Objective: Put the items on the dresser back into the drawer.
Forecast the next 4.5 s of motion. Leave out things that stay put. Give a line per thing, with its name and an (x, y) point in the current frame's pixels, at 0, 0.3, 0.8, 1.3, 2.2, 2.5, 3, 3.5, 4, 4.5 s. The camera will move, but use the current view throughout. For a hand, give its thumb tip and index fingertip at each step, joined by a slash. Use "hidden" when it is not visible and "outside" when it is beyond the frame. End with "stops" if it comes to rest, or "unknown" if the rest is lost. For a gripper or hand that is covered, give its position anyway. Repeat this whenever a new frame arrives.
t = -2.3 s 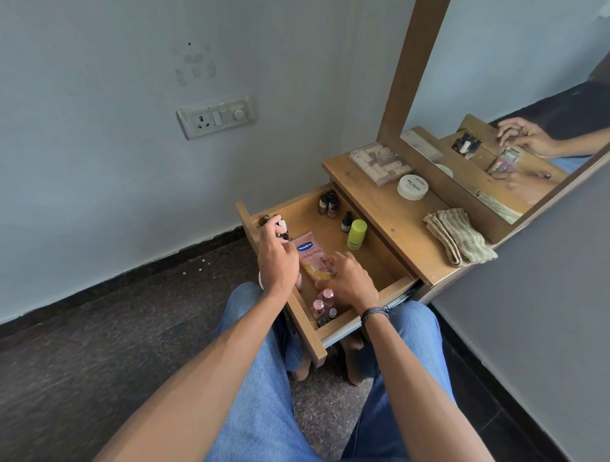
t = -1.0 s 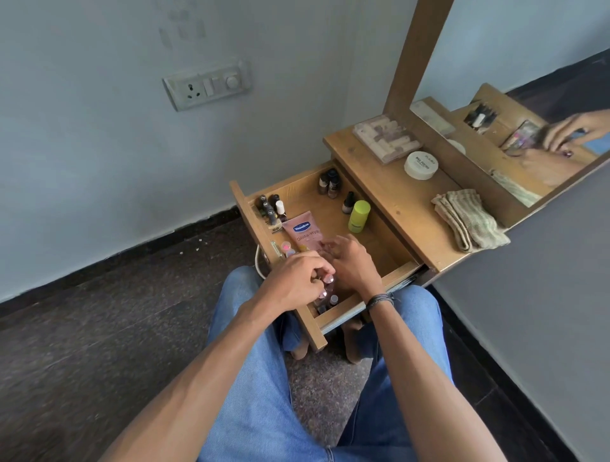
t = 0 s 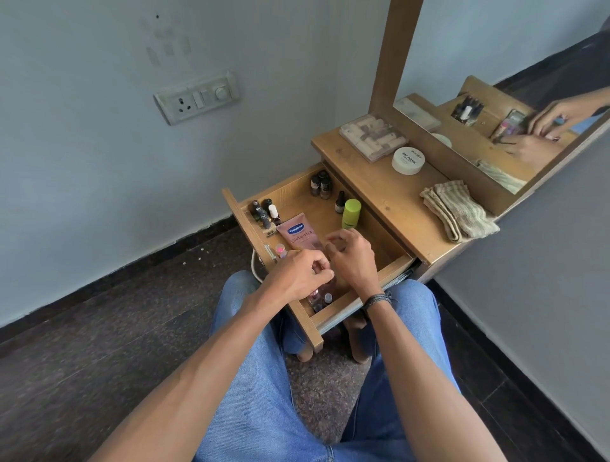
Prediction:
round white cream jar: (408, 160) (408, 160) (408, 160) (408, 160) (408, 160) (408, 160) (408, 160) (408, 160) (402, 155) (310, 214)
pink Vaseline tube: (302, 238) (302, 237) (303, 237) (302, 235) (303, 253) (302, 253) (306, 253) (316, 268) (313, 265) (314, 264)
left hand: (332, 272)/(326, 273) (335, 267)/(330, 267) (339, 274)/(338, 276) (329, 266)/(334, 267) (282, 247)/(292, 232) (280, 247)/(291, 233) (280, 245)/(291, 233) (319, 250)/(319, 240) (319, 260)/(321, 254) (313, 259)/(315, 256)
right hand: (326, 241)/(325, 241) (328, 241)/(327, 241) (330, 239)/(328, 239) (326, 243)/(325, 241) (314, 279)/(314, 257) (311, 272)/(314, 256) (318, 250)/(323, 249) (391, 170)/(387, 168) (394, 165)/(404, 155) (311, 215)/(311, 203)

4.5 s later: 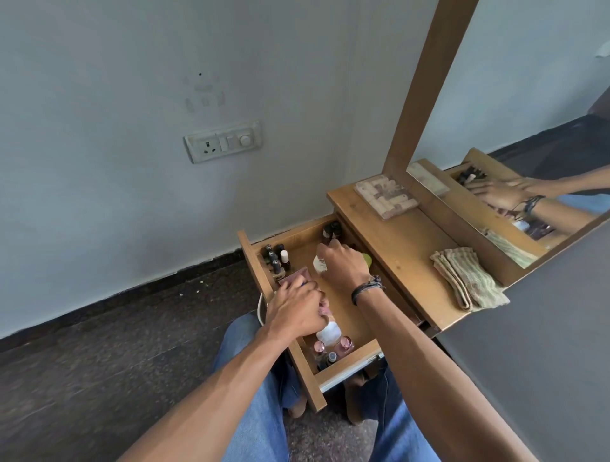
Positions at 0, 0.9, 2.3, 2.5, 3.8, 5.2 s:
beige patterned makeup palette: (385, 195) (381, 193) (353, 302) (352, 311) (351, 310) (380, 348)
pink Vaseline tube: (321, 316) (321, 316) (323, 319) (323, 320) (322, 317) (310, 308)
left hand: (322, 311)/(323, 308) (325, 308)/(325, 302) (327, 310)/(323, 308) (329, 313)/(325, 300) (323, 314)/(322, 308) (257, 320)/(252, 301)
right hand: (322, 265)/(323, 253) (377, 199)/(394, 192) (354, 320)/(369, 292) (350, 322)/(373, 301) (352, 320)/(371, 296) (381, 335)/(381, 332)

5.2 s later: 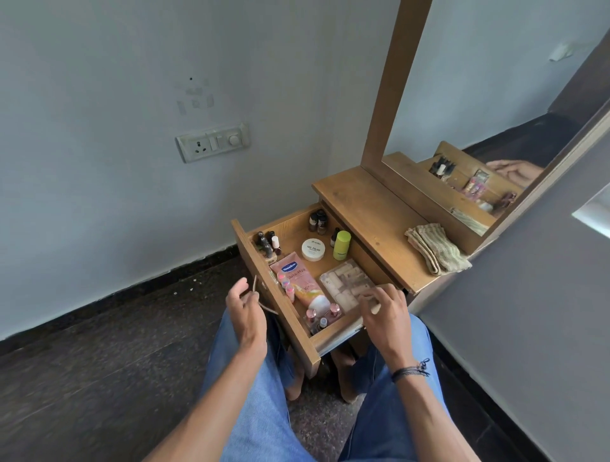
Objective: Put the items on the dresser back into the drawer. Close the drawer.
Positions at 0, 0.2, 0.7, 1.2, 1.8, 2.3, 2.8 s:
wooden drawer: (315, 276) (315, 276) (317, 276) (316, 274) (328, 269) (345, 253) (351, 252)
left hand: (254, 295)/(249, 278) (265, 288)/(262, 269) (268, 289)/(262, 269) (267, 288)/(261, 267) (293, 281)/(284, 257) (335, 268)/(327, 237) (355, 267)/(348, 233)
right hand: (365, 301)/(364, 298) (367, 302)/(367, 302) (361, 320)/(359, 311) (361, 319)/(357, 310) (381, 313)/(374, 306) (402, 309)/(395, 307) (407, 321)/(402, 314)

